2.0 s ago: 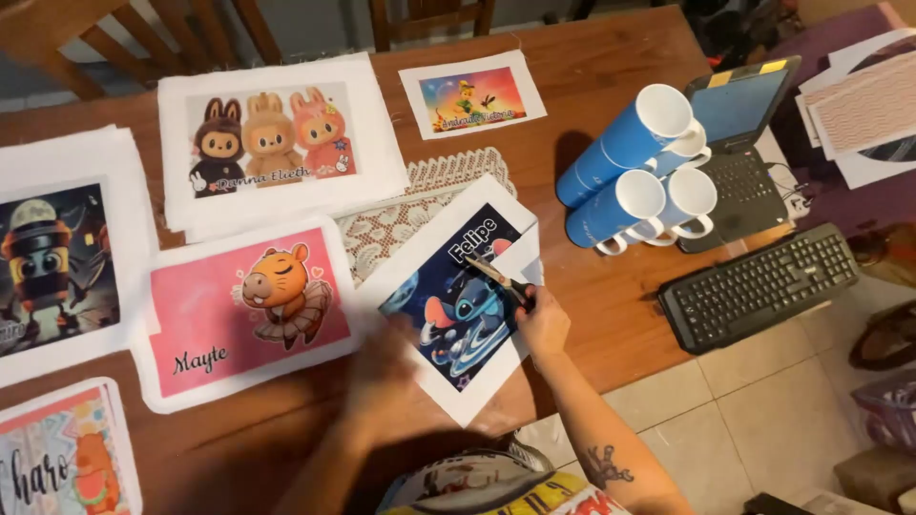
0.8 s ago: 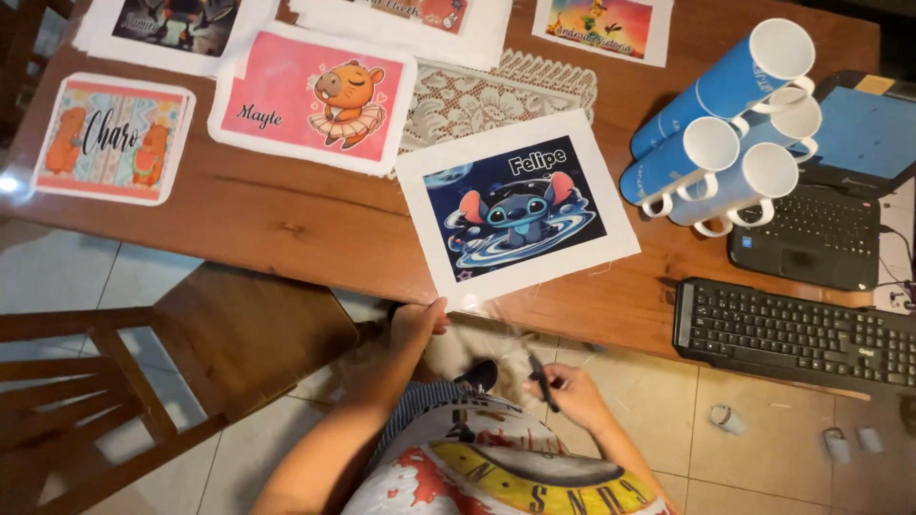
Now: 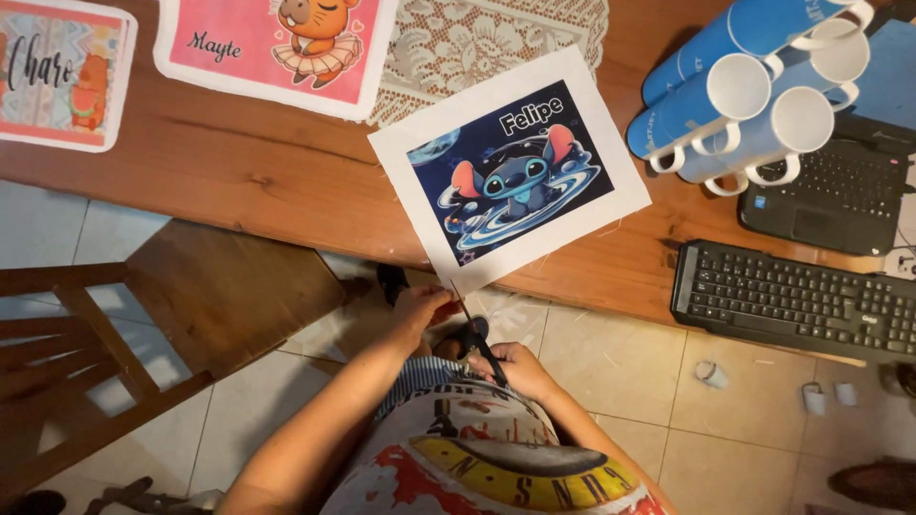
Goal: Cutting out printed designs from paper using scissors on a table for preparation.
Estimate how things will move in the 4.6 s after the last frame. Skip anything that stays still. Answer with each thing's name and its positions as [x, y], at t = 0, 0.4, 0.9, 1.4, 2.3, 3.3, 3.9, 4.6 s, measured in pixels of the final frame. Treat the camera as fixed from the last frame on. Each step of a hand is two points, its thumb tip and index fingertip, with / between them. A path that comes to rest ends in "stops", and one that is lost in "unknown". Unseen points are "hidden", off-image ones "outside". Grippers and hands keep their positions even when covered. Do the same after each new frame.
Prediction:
Stitch print sheet labeled Felipe: [510, 170] [509, 175] [508, 174] [507, 177] [504, 187] [503, 192] [502, 196] [500, 200]
black-handled scissors: [477, 335] [478, 337] [478, 337] [477, 339] [473, 337] [469, 335] [465, 330] [457, 323]
left hand: [458, 294]/[455, 295] [462, 301]/[459, 304] [462, 300]/[459, 304] [460, 301]/[456, 307] [461, 318]/[454, 320] [452, 307]/[449, 308] [456, 317]/[450, 320] [460, 322]/[456, 320]
right hand: [468, 360]/[482, 373] [467, 361]/[483, 374] [466, 360]/[484, 375] [466, 366]/[486, 380] [465, 367]/[481, 374] [455, 359]/[477, 370] [450, 356]/[473, 365] [445, 348]/[471, 356]

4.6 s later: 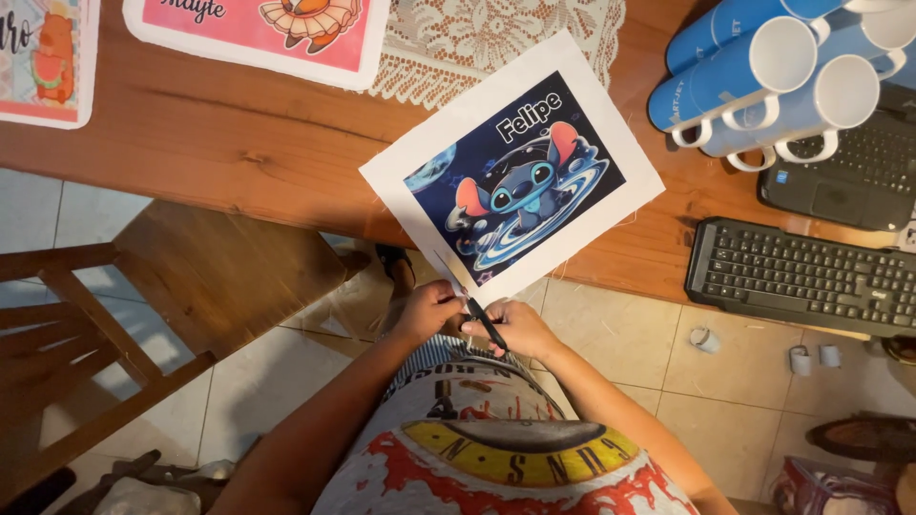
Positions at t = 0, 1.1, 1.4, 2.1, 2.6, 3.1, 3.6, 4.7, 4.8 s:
black-handled scissors: [472, 306] [459, 290] [453, 284] [443, 272] [438, 262] [430, 254] [424, 245] [408, 235] [408, 235]
left hand: [471, 303]/[467, 300] [467, 309]/[465, 306] [463, 310]/[462, 306] [464, 310]/[461, 312] [464, 313]/[466, 311] [463, 313]/[459, 310] [462, 314]/[456, 311] [459, 320]/[457, 318] [460, 321]/[457, 319]
right hand: [461, 332]/[486, 340] [462, 320]/[472, 326] [459, 312]/[464, 322] [444, 303]/[454, 313] [440, 294]/[448, 301] [418, 278]/[444, 292] [409, 271]/[438, 285] [409, 262]/[417, 270] [409, 261]/[419, 269]

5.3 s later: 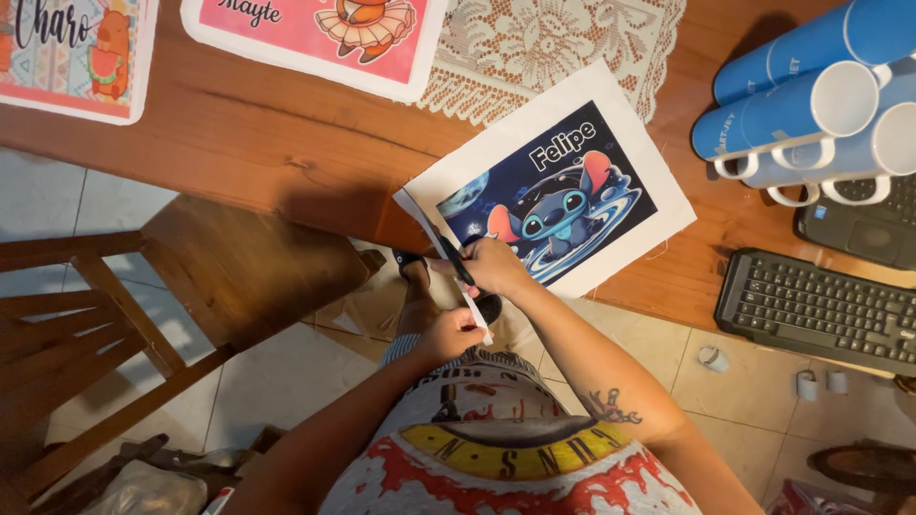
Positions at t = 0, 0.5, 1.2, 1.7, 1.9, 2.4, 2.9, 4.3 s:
Stitch print sheet labeled Felipe: [545, 197] [542, 197] [548, 205] [546, 200] [552, 188] [535, 181] [608, 167] [573, 155]
black-handled scissors: [444, 243] [434, 240] [432, 233] [609, 196] [600, 223] [598, 313] [633, 356] [573, 338]
white paper strip: [468, 300] [458, 285] [468, 299] hidden hidden hidden hidden hidden
left hand: [489, 335]/[487, 332] [488, 338]/[484, 335] [496, 351]/[491, 346] [492, 279]/[489, 244] [489, 224]/[489, 190] [588, 230]/[585, 185] [562, 233]/[637, 220] [466, 241]/[463, 247]
right hand: [447, 271]/[451, 277] [449, 258]/[447, 269] [445, 251]/[443, 249] [616, 225]/[638, 189] [604, 257]/[638, 240] [577, 321]/[600, 299] [610, 358]/[623, 359] [559, 357]/[570, 377]

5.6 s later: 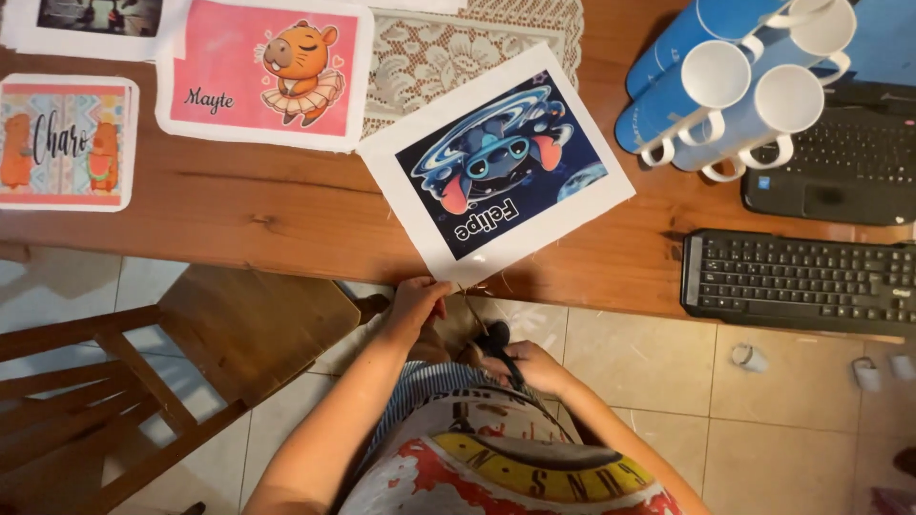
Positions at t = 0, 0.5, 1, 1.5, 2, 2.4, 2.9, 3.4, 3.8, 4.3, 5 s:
Stitch print sheet labeled Felipe: [498, 164] [498, 163] [496, 166] [496, 166] [497, 167] [496, 169] [497, 174] [496, 177] stops
black-handled scissors: [494, 340] [479, 331] [476, 330] [476, 328] [476, 327] [475, 326] [472, 321] [466, 313] [464, 305] [461, 303] [451, 292]
left hand: [452, 287]/[447, 301] [451, 294]/[447, 305] [449, 296]/[447, 302] [450, 295]/[449, 301] [453, 298]/[446, 309] [455, 298]/[444, 308] [453, 304]/[448, 309] [454, 310]/[454, 312] [457, 316]/[458, 319] stops
right hand: [481, 362]/[498, 380] [462, 354]/[482, 367] [464, 356]/[480, 367] [470, 358]/[480, 371] [458, 349]/[484, 365] [463, 353]/[479, 365] [455, 345]/[483, 359] [459, 343]/[477, 351] [460, 335]/[472, 346] [461, 333]/[473, 346] [460, 329]/[463, 338]

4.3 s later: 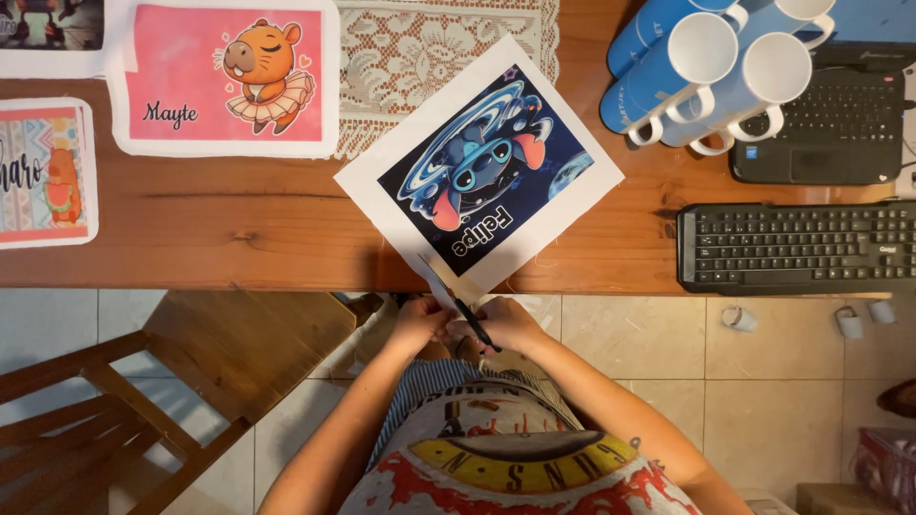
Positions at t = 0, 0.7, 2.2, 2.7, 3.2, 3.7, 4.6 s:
black-handled scissors: [459, 303] [449, 294] [427, 271] [418, 265] [411, 260] [403, 254] [386, 241]
left hand: [456, 314]/[454, 318] [456, 316]/[454, 318] [457, 329]/[456, 333] [454, 333]/[452, 335] [453, 336]/[452, 340] [451, 337]/[451, 341] [448, 337]/[444, 347]
right hand: [463, 335]/[476, 346] [462, 330]/[465, 339] [443, 293]/[445, 298] [433, 285]/[431, 291] [427, 279]/[427, 286] [415, 273]/[417, 280] [390, 265]/[402, 275]

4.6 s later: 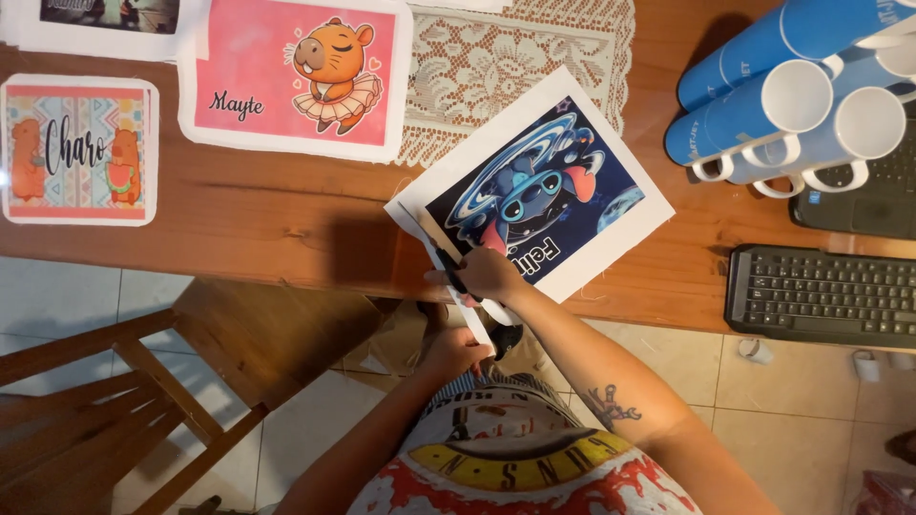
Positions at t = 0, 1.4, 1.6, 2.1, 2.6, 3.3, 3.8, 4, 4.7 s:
Stitch print sheet labeled Felipe: [531, 199] [529, 198] [531, 200] [531, 200] [537, 207] [570, 167] [556, 169] [555, 168] [560, 162]
black-handled scissors: [441, 253] [426, 239] [424, 237] [420, 260] [551, 239] [582, 171] [610, 321] [584, 345] [555, 338]
white paper strip: [464, 308] [451, 291] [448, 286] hidden hidden hidden hidden hidden hidden
left hand: [490, 353]/[485, 362] [492, 357]/[485, 366] [497, 358]/[484, 378] [562, 392]/[551, 384] [460, 238]/[454, 211] [503, 265]/[485, 236] [484, 246]/[486, 249] [488, 257]/[480, 263] [515, 279]/[500, 276]
right hand: [444, 278]/[452, 288] [434, 264]/[439, 265] [433, 261]/[437, 266] [450, 290]/[456, 277] [550, 264]/[577, 245] [564, 199]/[599, 187] [600, 332]/[593, 360] [579, 360]/[575, 383] [540, 356]/[554, 372]

